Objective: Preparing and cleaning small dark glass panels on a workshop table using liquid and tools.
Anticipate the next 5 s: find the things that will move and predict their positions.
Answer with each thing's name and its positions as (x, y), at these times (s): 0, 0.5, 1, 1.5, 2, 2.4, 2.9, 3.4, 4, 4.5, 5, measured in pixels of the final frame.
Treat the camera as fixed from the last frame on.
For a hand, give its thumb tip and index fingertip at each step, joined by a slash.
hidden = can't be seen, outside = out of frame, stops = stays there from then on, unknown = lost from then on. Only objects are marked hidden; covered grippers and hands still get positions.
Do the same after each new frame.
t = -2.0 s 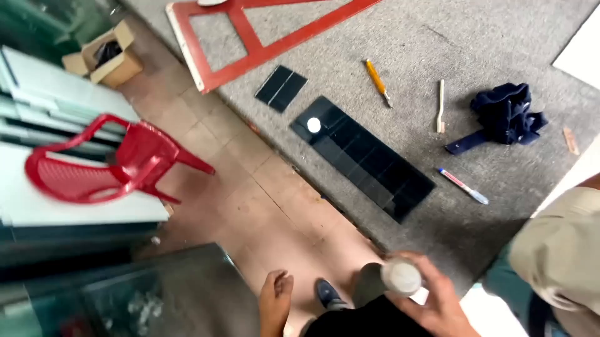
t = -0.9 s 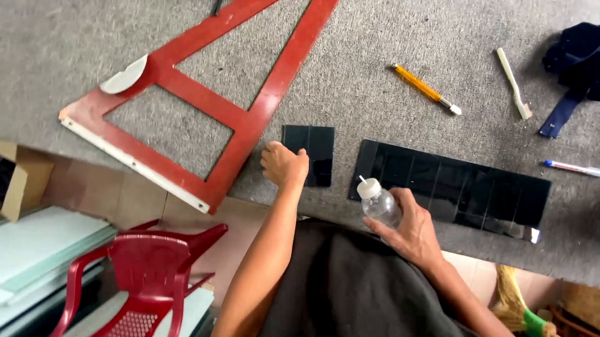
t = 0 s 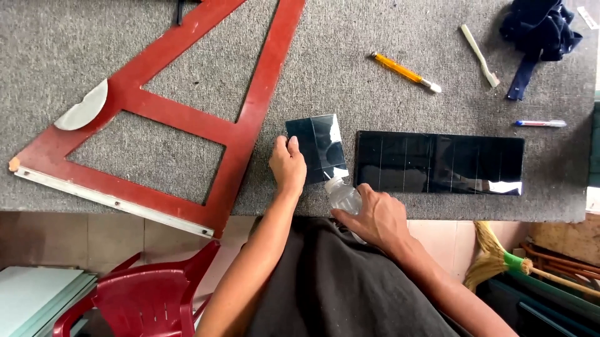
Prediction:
clear plastic squeeze bottle: (346, 199) (343, 182) (344, 169) (405, 131) (409, 100) stops
small dark glass panel: (317, 149) (320, 153) (320, 156) (324, 158) (317, 165) (341, 159) (318, 156) (341, 172) (341, 174) (334, 173) (341, 176)
left hand: (292, 139)/(293, 145) (301, 142)/(302, 147) (299, 146)/(301, 150) (296, 147)/(292, 146) (286, 148)/(288, 160) (310, 145)/(309, 166) (285, 142)/(286, 150) (333, 161)/(321, 161) (333, 163)/(317, 152) (329, 167)/(313, 158) (330, 141)/(319, 147)
right hand: (333, 212)/(359, 200) (333, 195)/(359, 183) (334, 183)/(358, 170) (390, 138)/(421, 115) (428, 131)/(445, 124) (375, 140)/(384, 167) (354, 138)/(360, 164) (355, 167)/(347, 155) (351, 173)/(350, 168) (346, 176)/(343, 169) (354, 171)/(343, 165)

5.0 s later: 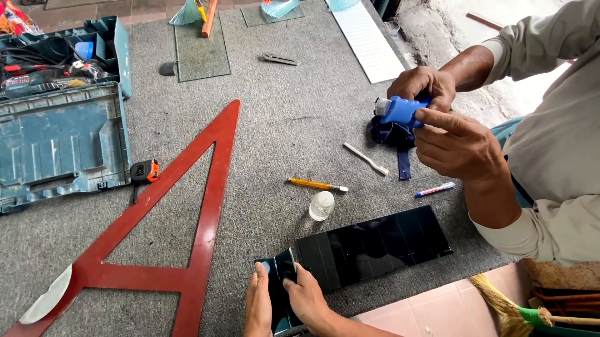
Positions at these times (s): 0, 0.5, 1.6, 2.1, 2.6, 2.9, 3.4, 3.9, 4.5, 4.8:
small dark glass panel: (279, 288) (285, 290) (258, 196) (256, 201) stops
long dark glass panel: (374, 247) (374, 247) (374, 247) (368, 245) (370, 257) (344, 297) (339, 312) (328, 298) (320, 295) (318, 295)
left hand: (257, 261)/(259, 266) (284, 268)/(282, 281) (268, 202)/(250, 175) (309, 263)/(292, 259) (310, 264)/(285, 266) (284, 273)/(260, 271) (319, 279)/(306, 249) (319, 287)/(316, 242) stops
right hand: (287, 280)/(279, 277) (284, 274)/(274, 263) (338, 324)/(340, 317) (435, 236)/(447, 233) (432, 247)/(446, 244) (406, 314)/(409, 314) outside outside outside outside

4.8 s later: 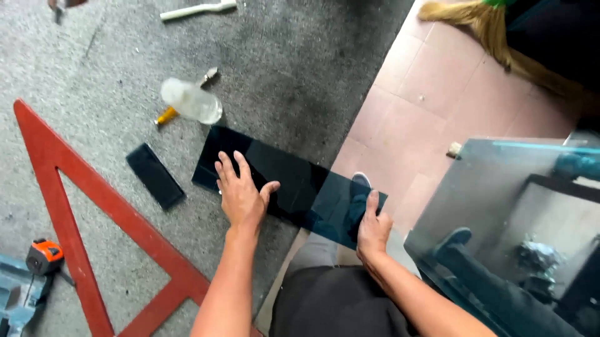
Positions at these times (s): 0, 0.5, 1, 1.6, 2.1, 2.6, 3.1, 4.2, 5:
long dark glass panel: (289, 188) (281, 178) (280, 178) (274, 178) (276, 178) (338, 165) (328, 87) (329, 67) (329, 60)
left hand: (278, 185)/(236, 154) (268, 178)/(228, 145) (269, 178)/(227, 146) (268, 177)/(226, 144) (267, 174)/(226, 144) (279, 194)/(249, 169) (323, 145)/(279, 126) (329, 119)/(313, 95) (362, 112)/(308, 87)
right hand: (376, 197)/(360, 217) (370, 187)/(358, 217) (368, 186)/(356, 219) (362, 186)/(345, 208) (350, 201)/(349, 200) (425, 144)/(417, 159) outside outside outside

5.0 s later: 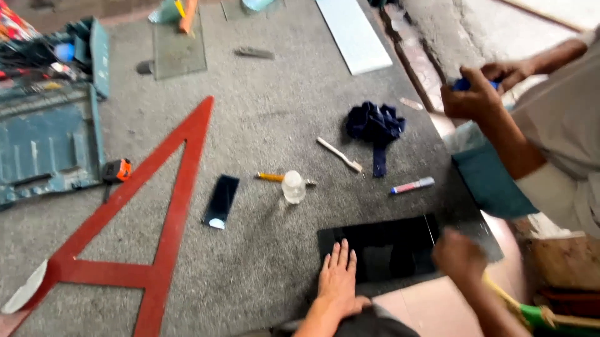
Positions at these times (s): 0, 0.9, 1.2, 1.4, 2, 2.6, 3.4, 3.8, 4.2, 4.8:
small dark glass panel: hidden (332, 287) (288, 303) (245, 317) (241, 299) (248, 285) (215, 264) (219, 267) (213, 264) (210, 262)
yellow-handled glass cutter: (282, 179) (282, 179) (282, 179) (282, 179) (282, 179) (285, 174) (271, 293) (269, 293) (278, 292) (278, 292)
left hand: (370, 304)/(353, 251) (305, 261)/(294, 268) (264, 279)/(263, 286) (219, 292)/(231, 300) (213, 281)/(221, 288) (222, 281)/(212, 289) (188, 278)/(188, 284) (202, 276)/(195, 281) (181, 270)/(161, 282) (183, 260)/(159, 270)
right hand: (444, 244)/(446, 246) (346, 273)/(337, 273) (316, 278)/(303, 299) (275, 287)/(266, 320) (323, 239)/(326, 254) (311, 177)/(317, 178) (299, 310)/(302, 302) (286, 314)/(292, 301) (232, 226)/(236, 228) (232, 224)/(235, 224)

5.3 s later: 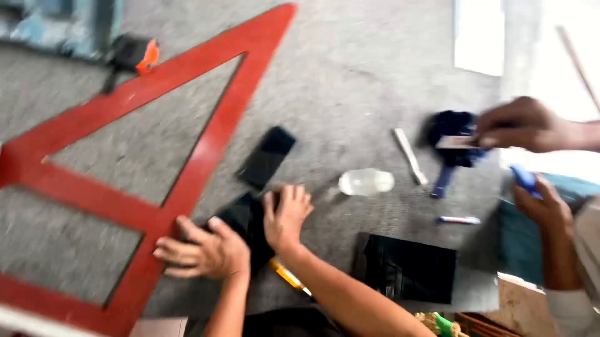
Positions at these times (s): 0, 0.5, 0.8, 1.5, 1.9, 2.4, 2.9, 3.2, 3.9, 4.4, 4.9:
clear plastic squeeze bottle: (366, 183) (366, 183) (371, 178) (326, 289) (327, 293) (331, 285) (338, 267) (360, 253) (404, 202) stops
small dark glass panel: (242, 227) (248, 235) (260, 228) (273, 228) (287, 228) (300, 238) (307, 243) (298, 230) (294, 244) (316, 270) (304, 276)
left hand: (211, 221)/(179, 221) (239, 252)/(220, 259) (249, 238)/(238, 247) (261, 240)/(259, 242) (273, 241)/(272, 243) (286, 248)/(286, 248) (297, 253)/(293, 256) (282, 243)/(278, 240) (277, 249)/(271, 257) (307, 252)/(285, 247) (269, 242)/(285, 273)
right hand: (269, 195)/(275, 195) (357, 213)/(388, 195) (352, 187)/(375, 173) (320, 319)/(336, 287) (323, 323)/(340, 294) (331, 313)/(346, 293) (334, 284)/(352, 278) (353, 270)/(366, 259) (398, 244)/(412, 236) (343, 255)/(331, 252) (334, 246)/(316, 257)

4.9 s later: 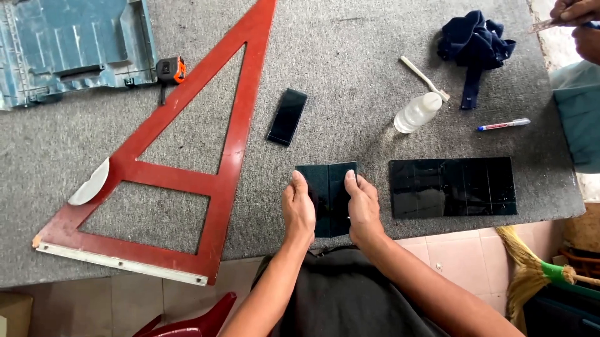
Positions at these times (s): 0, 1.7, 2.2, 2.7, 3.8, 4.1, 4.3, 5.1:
long dark glass panel: (453, 187) (453, 187) (453, 187) (453, 187) (443, 198) (437, 199) (435, 197) (393, 230)
small dark glass panel: (327, 199) hidden hidden hidden (289, 117) (280, 120) stops
yellow-handled glass cutter: hidden hidden hidden hidden hidden hidden (340, 191) (362, 121)

